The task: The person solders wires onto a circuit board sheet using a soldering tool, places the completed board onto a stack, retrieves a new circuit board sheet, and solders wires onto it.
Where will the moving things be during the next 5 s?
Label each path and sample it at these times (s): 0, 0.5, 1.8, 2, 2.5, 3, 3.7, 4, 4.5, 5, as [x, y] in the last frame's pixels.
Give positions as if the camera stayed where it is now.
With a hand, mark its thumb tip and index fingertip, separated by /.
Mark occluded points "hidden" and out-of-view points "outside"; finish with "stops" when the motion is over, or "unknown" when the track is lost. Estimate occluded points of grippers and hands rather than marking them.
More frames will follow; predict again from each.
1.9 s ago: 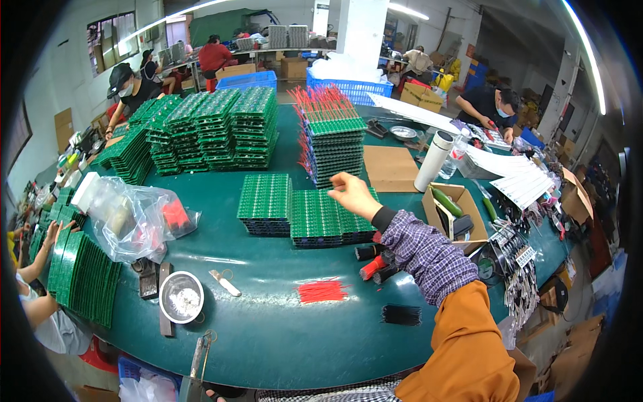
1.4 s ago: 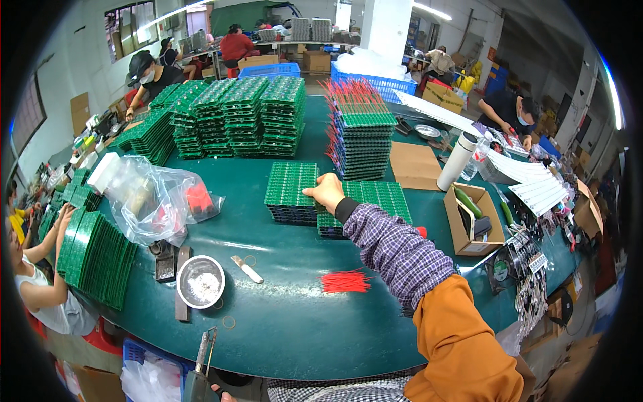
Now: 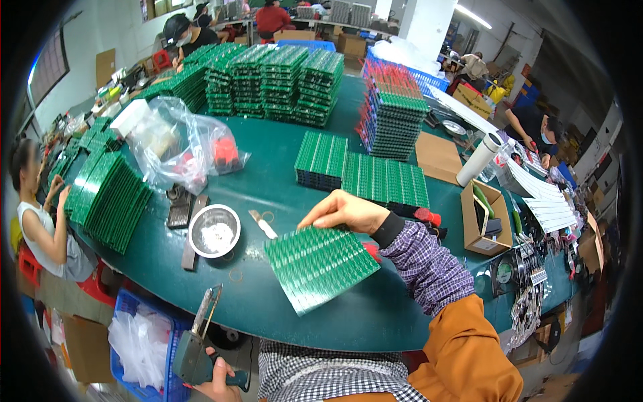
green circuit board sheet: [321, 266] [295, 300] stops
dark green soldering gun: [193, 339] [191, 347] [138, 303] [177, 301] [187, 310] [197, 307] [224, 304] [239, 298] [256, 314] [281, 330]
small bunch of red wires: hidden hidden hidden hidden hidden [354, 256] [366, 266] [364, 272] [335, 284] [335, 286]
left hand: [215, 362]/[193, 344] [215, 366]/[193, 351] [171, 331]/[148, 308] [200, 328]/[179, 309] [210, 335]/[186, 316] [217, 338]/[199, 316] [238, 338]/[236, 321] [254, 331]/[248, 311] [272, 342]/[255, 320] [287, 352]/[276, 340]
right hand: [315, 228]/[300, 227] [282, 276]/[271, 273] [356, 247]/[348, 244] [354, 248]/[349, 246] [357, 247]/[351, 242] [365, 262]/[359, 259] [361, 287]/[363, 285] [359, 290]/[361, 288] [346, 289]/[339, 279] [342, 293]/[340, 283]

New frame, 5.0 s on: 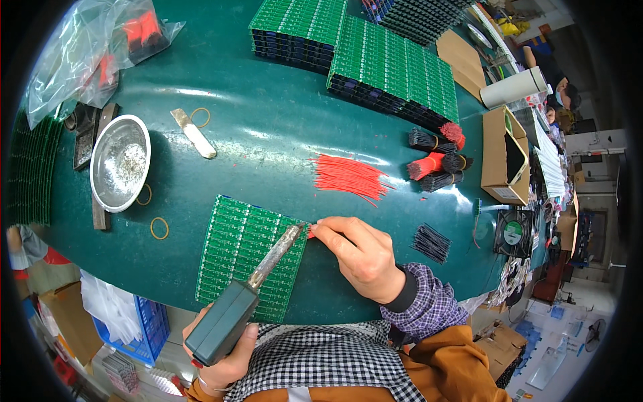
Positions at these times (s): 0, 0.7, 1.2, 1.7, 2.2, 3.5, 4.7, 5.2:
dark green soldering gun: [239, 294] [246, 293] [237, 297] [229, 298] [239, 300] [229, 304] hidden [217, 302]
left hand: [251, 328]/[235, 311] [254, 325]/[240, 307] [247, 330]/[234, 312] [244, 329]/[228, 312] [248, 330]/[233, 313] [243, 334]/[226, 317] [107, 366]/[90, 340] [227, 336]/[200, 314]

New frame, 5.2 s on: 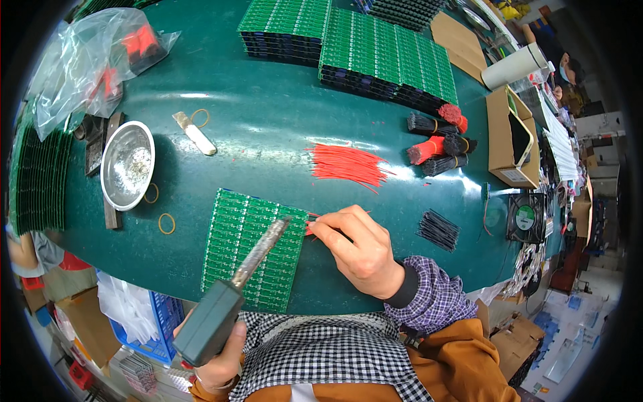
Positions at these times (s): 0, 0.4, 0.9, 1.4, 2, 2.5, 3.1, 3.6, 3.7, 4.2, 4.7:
dark green soldering gun: [224, 293] [243, 290] [245, 290] [233, 294] [228, 297] [242, 297] [240, 301] [234, 301] [234, 302] [243, 302] [241, 305]
left hand: [234, 326]/[207, 305] [249, 325]/[236, 307] [249, 323]/[239, 306] [246, 325]/[231, 310] [243, 326]/[227, 310] [251, 328]/[237, 311] [249, 330]/[236, 315] [247, 329]/[233, 313] [246, 330]/[231, 314] [251, 334]/[238, 317] [251, 334]/[237, 319]

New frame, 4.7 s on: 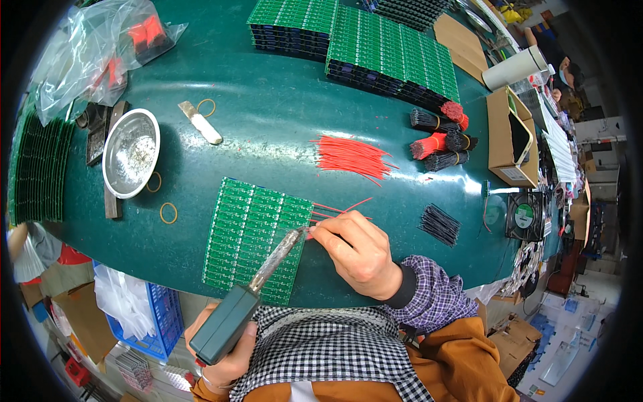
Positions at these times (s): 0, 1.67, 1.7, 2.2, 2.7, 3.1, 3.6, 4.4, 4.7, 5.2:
dark green soldering gun: [241, 298] [244, 299] [244, 299] [234, 304] [234, 304] [242, 304] [243, 304] [237, 310] stops
left hand: [251, 328]/[238, 313] [252, 331]/[238, 316] [252, 331]/[239, 316] [245, 334]/[233, 320] [246, 334]/[232, 318] [252, 335]/[238, 319] [251, 335]/[239, 322] [247, 340]/[233, 324] [250, 339]/[236, 324] [249, 340]/[238, 328]
right hand: [325, 241]/[317, 229] [321, 250]/[317, 235] [321, 250]/[317, 235] [322, 249]/[317, 236] [322, 255]/[317, 242] [321, 258]/[315, 243] stops

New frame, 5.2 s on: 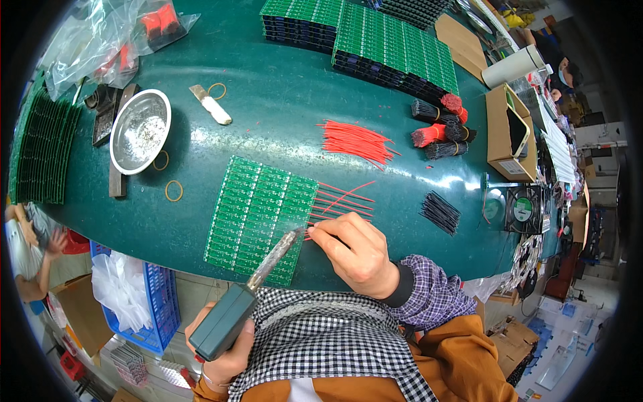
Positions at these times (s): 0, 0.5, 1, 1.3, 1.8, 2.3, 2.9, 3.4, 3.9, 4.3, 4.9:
dark green soldering gun: [238, 296] [232, 298] [237, 298] [240, 298] [243, 298] [234, 302] [241, 304] [237, 310] [230, 307] [234, 308] [243, 307]
right hand: [322, 244]/[317, 228] [323, 249]/[319, 234] [322, 251]/[317, 236] [321, 250]/[313, 238] [320, 253]/[315, 239] [320, 251]/[316, 239] [320, 255]/[314, 243] [319, 252]/[313, 243] [321, 262]/[312, 246] [320, 263]/[309, 248] [320, 262]/[310, 252]

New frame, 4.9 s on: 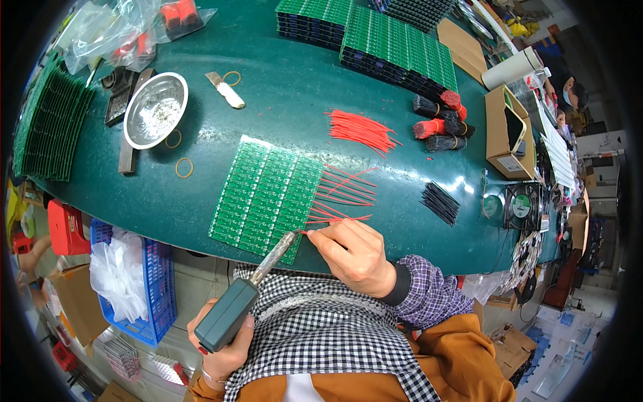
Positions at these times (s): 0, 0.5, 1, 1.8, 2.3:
dark green soldering gun: [242, 290] [234, 295] [235, 295] [240, 295] [225, 297]
left hand: [249, 321]/[237, 308] [244, 323]/[234, 309] [244, 325]/[234, 312] [245, 326]/[237, 316] [238, 324]/[223, 315]

